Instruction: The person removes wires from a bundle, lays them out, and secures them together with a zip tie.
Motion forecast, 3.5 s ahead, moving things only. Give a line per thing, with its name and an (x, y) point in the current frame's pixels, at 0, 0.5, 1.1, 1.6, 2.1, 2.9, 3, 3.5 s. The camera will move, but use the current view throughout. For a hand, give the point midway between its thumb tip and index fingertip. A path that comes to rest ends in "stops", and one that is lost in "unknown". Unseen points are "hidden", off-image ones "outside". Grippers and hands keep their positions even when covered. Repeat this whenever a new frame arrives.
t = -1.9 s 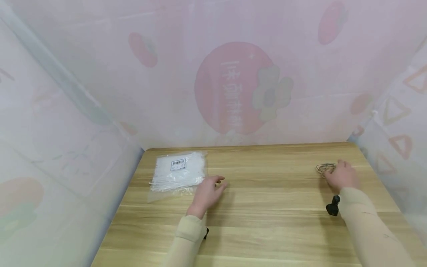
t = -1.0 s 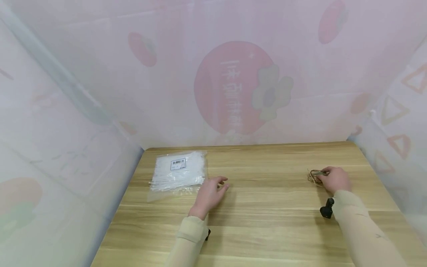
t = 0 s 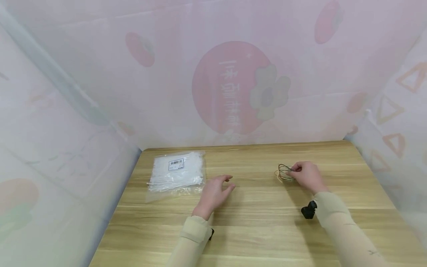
bundle of colored wires: (285, 173) (262, 180) (244, 192) (242, 189) (238, 189) (227, 188) (224, 188) (215, 186)
left hand: (228, 180) (236, 179) (243, 194) (237, 192) (233, 192) (220, 188) (218, 187) (211, 187)
right hand: (282, 173) (260, 179) (243, 192) (236, 188) (234, 188) (243, 183) (245, 183) (250, 185)

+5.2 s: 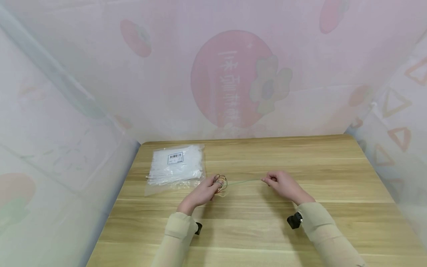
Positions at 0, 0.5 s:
bundle of colored wires: (220, 185) (211, 180)
left hand: (215, 184) (207, 181)
right hand: (261, 182) (271, 180)

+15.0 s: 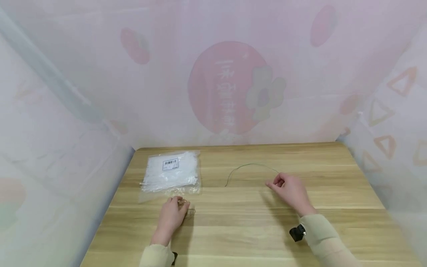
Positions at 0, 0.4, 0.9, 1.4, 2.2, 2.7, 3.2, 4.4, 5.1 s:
bundle of colored wires: (184, 207) (184, 209) (185, 209) (187, 209) (209, 194) (223, 191) (234, 198) (224, 206) (223, 209)
left hand: (180, 201) (176, 208) (176, 208) (178, 206) (203, 191) (218, 186) (230, 196) (220, 203) (217, 207)
right hand: (264, 185) (261, 187) (259, 189) (257, 190) (247, 193) (236, 190) (237, 191) (253, 192) (247, 198)

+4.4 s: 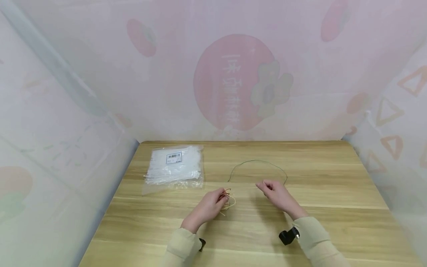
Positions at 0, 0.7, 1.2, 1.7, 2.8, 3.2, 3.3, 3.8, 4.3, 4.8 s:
bundle of colored wires: (227, 201) (226, 204) (226, 207) (224, 203) (189, 205) (188, 208) stops
left hand: (222, 199) (220, 202) (221, 206) (218, 202) (185, 203) (192, 194) (197, 192) (224, 190) (231, 187) (229, 189)
right hand: (256, 189) (250, 195) (255, 191) (263, 184) (266, 182) (264, 183) (262, 184) (254, 182) (252, 180) (253, 185)

